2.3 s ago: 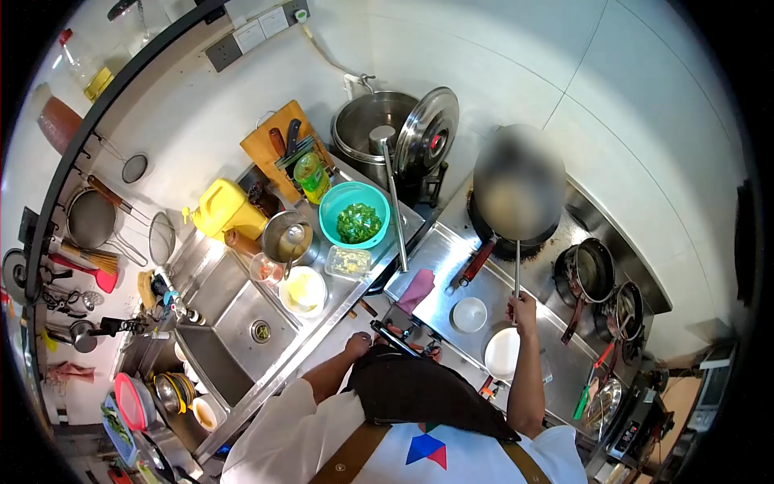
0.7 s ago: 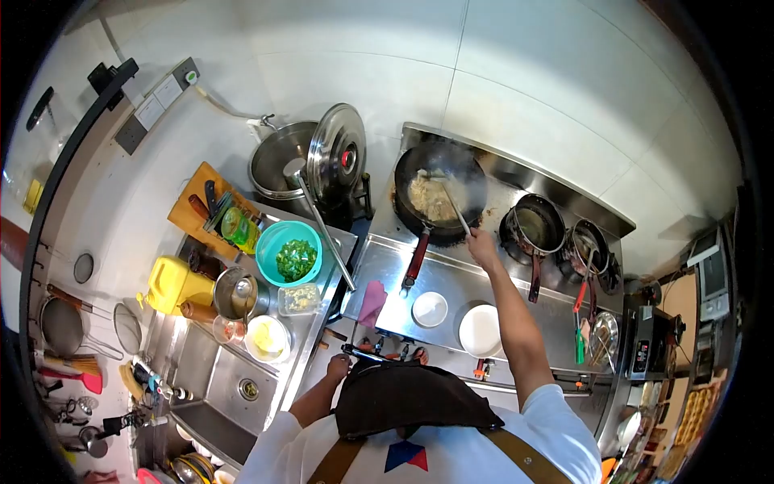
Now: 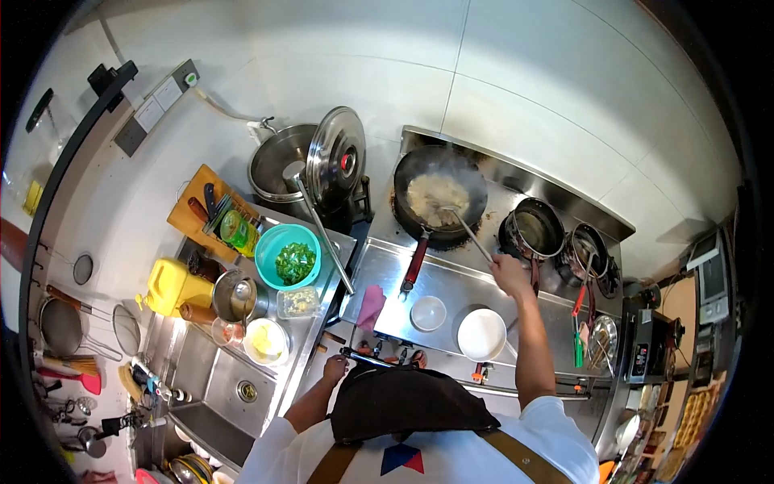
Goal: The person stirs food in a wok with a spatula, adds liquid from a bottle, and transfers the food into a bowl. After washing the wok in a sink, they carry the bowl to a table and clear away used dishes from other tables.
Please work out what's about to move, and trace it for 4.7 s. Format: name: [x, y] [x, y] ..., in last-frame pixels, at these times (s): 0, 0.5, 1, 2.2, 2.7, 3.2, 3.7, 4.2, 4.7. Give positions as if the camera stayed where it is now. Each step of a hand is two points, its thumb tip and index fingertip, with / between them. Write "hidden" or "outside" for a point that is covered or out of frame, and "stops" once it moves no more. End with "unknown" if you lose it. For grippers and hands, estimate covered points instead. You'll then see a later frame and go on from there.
long metal spatula: [472, 235] [464, 226] [453, 228] [454, 237] [477, 223] [494, 218] [473, 217] [451, 234] [457, 227]
dark sauce bottle with a yellow cap: [203, 265] [203, 265] [203, 265] [315, 249] [426, 159] [438, 138] [395, 156] [286, 228] [196, 253]
left hand: [348, 360]/[349, 359] [346, 362]/[348, 360] [231, 292]/[233, 293] [298, 240]/[294, 230] [447, 157]/[435, 147] [459, 133]/[449, 125] [401, 141]/[393, 137] [292, 228]/[282, 223] [204, 248]/[188, 254]
right hand: [491, 262]/[492, 263] [483, 254]/[483, 251] [467, 268]/[468, 254] [371, 243]/[356, 258] [474, 269]/[472, 258] [488, 256]/[488, 241] [470, 253]/[475, 242] [377, 232]/[373, 230] [465, 268]/[471, 259]

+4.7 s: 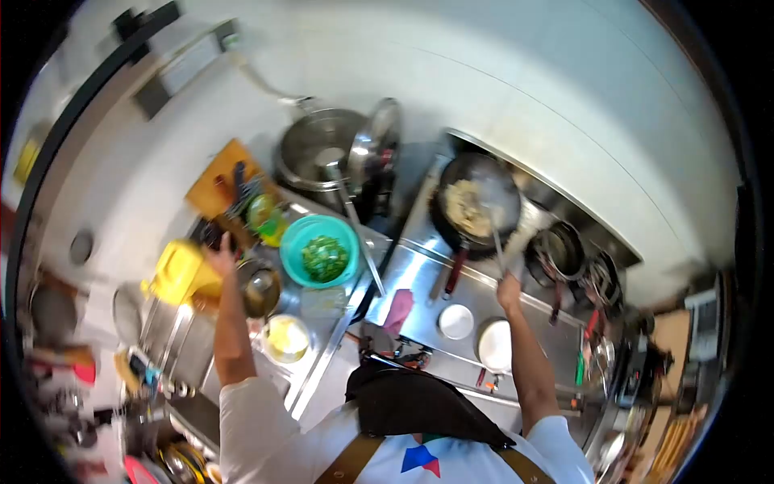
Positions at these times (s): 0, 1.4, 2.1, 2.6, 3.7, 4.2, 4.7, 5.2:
long metal spatula: [497, 242] [528, 257] [523, 254] [513, 241] [527, 262] [529, 254] [533, 253] [548, 229]
black wok with a red handle: [479, 198] [484, 206] [484, 205] [490, 202] [493, 212] [494, 205] [484, 203] [479, 198]
dark sauce bottle with a yellow cap: [214, 237] [226, 251] stops
pale stir-fry pieces: [468, 207] [486, 190] [481, 196] [486, 186] [496, 204] [498, 195] [486, 210] [479, 200]
left hand: [226, 233]/[206, 238] [475, 296]/[468, 301] [481, 281]/[475, 288] [483, 282]/[476, 293] [475, 298]/[469, 307] [480, 294]/[474, 301] [476, 275]/[470, 280] [474, 276]/[465, 276]
right hand: [497, 282]/[503, 273] [546, 297]/[543, 285] [547, 288]/[543, 280] [524, 279]/[523, 269] [541, 304]/[542, 298] [546, 295]/[544, 290] [554, 282]/[556, 279] [569, 233]/[569, 236]

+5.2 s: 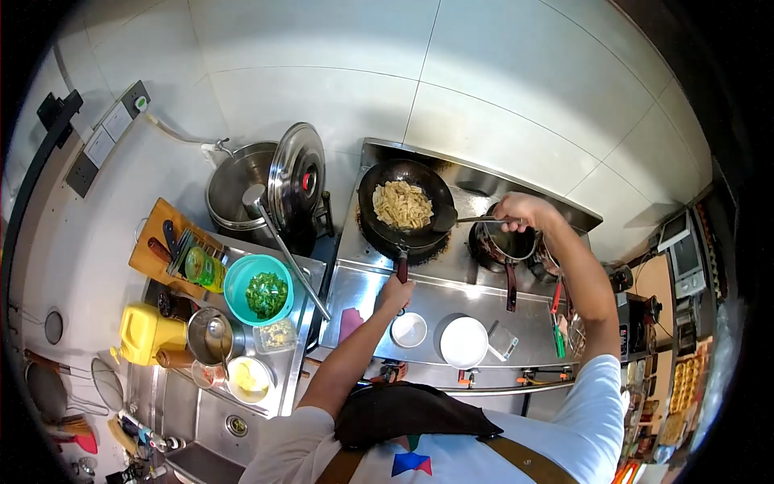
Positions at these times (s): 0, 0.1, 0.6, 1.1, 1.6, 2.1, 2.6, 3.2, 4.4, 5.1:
long metal spatula: [472, 220] [469, 218] [448, 211] [427, 215] [446, 212] [438, 226] [454, 233] [443, 233] [478, 234] [479, 215]
handful of chopped green vegetables: hidden hidden hidden hidden hidden [260, 293] [264, 292] [264, 296] [388, 201] [405, 217]
left hand: [413, 282]/[405, 284] [414, 282]/[406, 284] [411, 289]/[403, 290] [410, 288]/[402, 288] [350, 302]/[358, 304] [276, 300]/[260, 287] [280, 303]/[261, 280] [277, 299]/[274, 290] [390, 188]/[387, 183] [418, 172]/[419, 167]
right hand: [499, 218]/[499, 221] [493, 214]/[495, 217] [495, 222]/[481, 213] [469, 231]/[466, 224] [475, 219]/[475, 221] [482, 258]/[472, 240] [491, 271]/[486, 254] [485, 273]/[481, 256] [502, 275]/[503, 261] [501, 226]/[507, 232]

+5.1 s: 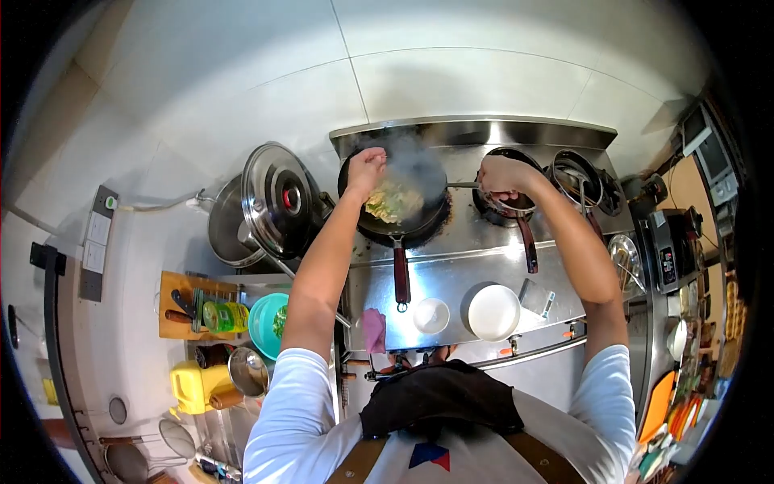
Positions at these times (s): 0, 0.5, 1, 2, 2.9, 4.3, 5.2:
long metal spatula: [456, 185] [409, 199] [437, 230] [430, 245] [455, 191] [396, 210] [452, 254]
pale stir-fry pieces: [394, 201] [388, 198] [390, 192] [390, 196] [386, 187] [389, 200] [402, 202]
left hand: [380, 156]/[382, 149] [375, 251]/[381, 256] [408, 268]/[401, 280] [406, 281]/[401, 290] [411, 275]/[407, 280] [410, 275]/[406, 276] [412, 289]/[405, 304]
right hand: [487, 189]/[495, 195] [444, 211]/[438, 206] [481, 259]/[475, 247] [481, 267]/[481, 257] [479, 180]/[477, 185] [440, 218]/[432, 213] [507, 277]/[502, 272]

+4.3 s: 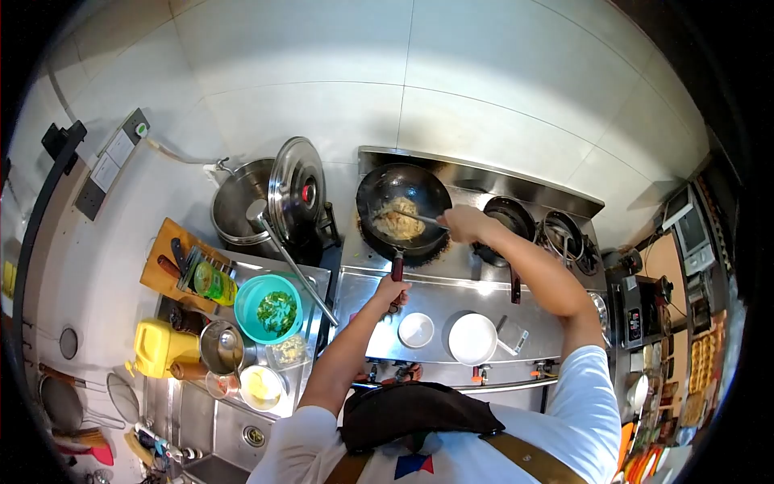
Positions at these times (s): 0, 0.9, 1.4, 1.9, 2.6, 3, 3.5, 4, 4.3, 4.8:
long metal spatula: [420, 218] [463, 259] [453, 252] [432, 229] [426, 208] [434, 201] [439, 203] [459, 201] [419, 192] [464, 235]
black wok with a red handle: [404, 206] [419, 218] [411, 206] [404, 204] [404, 206] [402, 206] [403, 206] [402, 206] [403, 205] [408, 209]
pale stir-fry pieces: [399, 219] [419, 221] [409, 213] [402, 208] [400, 206] [400, 208] [397, 207] [397, 212] [397, 212] [415, 223]
left hand: [410, 285]/[404, 285] [418, 290]/[410, 301] [415, 284]/[410, 290] [411, 285]/[405, 289] [409, 286]/[404, 283] [410, 286]/[405, 288] [411, 286]/[407, 286] [410, 286]/[405, 287] [411, 286]/[405, 287] [418, 268]/[413, 277]
right hand: [456, 232]/[448, 228] [506, 284]/[501, 281] [488, 277]/[484, 267] [470, 244]/[470, 241] [462, 206]/[460, 202] [465, 199]/[469, 202] [460, 207]/[465, 211] [480, 198]/[488, 201] [442, 202]/[445, 201] [502, 253]/[497, 248]

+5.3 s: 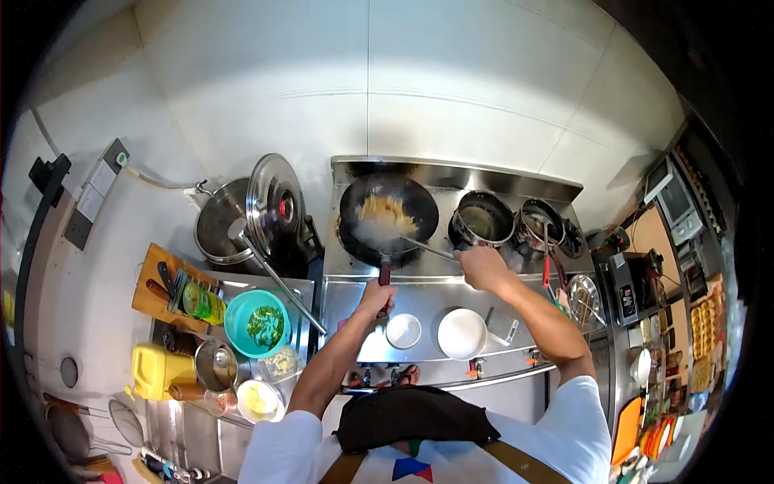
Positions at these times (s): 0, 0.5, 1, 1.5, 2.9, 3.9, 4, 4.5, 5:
long metal spatula: [427, 248] [399, 221] [415, 209] [438, 204] [408, 256] [413, 251] [415, 242] [411, 227] [382, 225]
small white bowl: [403, 330] [403, 330] [403, 329] [370, 311] stops
large white bowl: [462, 334] [462, 334] [462, 334] [461, 332] [427, 327] stops
pale stir-fry pieces: [386, 215] [376, 213] [373, 211] [379, 211] [375, 222] [368, 224] [369, 225] [352, 226] [343, 219]
left hand: [396, 289]/[391, 295] [385, 280]/[387, 288] [429, 351]/[430, 355] [443, 339]/[434, 341] [389, 382]/[387, 376] [385, 389]/[383, 385] stops
right hand: [471, 268]/[463, 261] [436, 232]/[430, 230] [450, 215]/[450, 214] [466, 215]/[465, 211] [444, 299]/[441, 284] [428, 293]/[430, 281] [437, 285]/[436, 279] [450, 212]/[449, 211] [415, 212]/[423, 214]

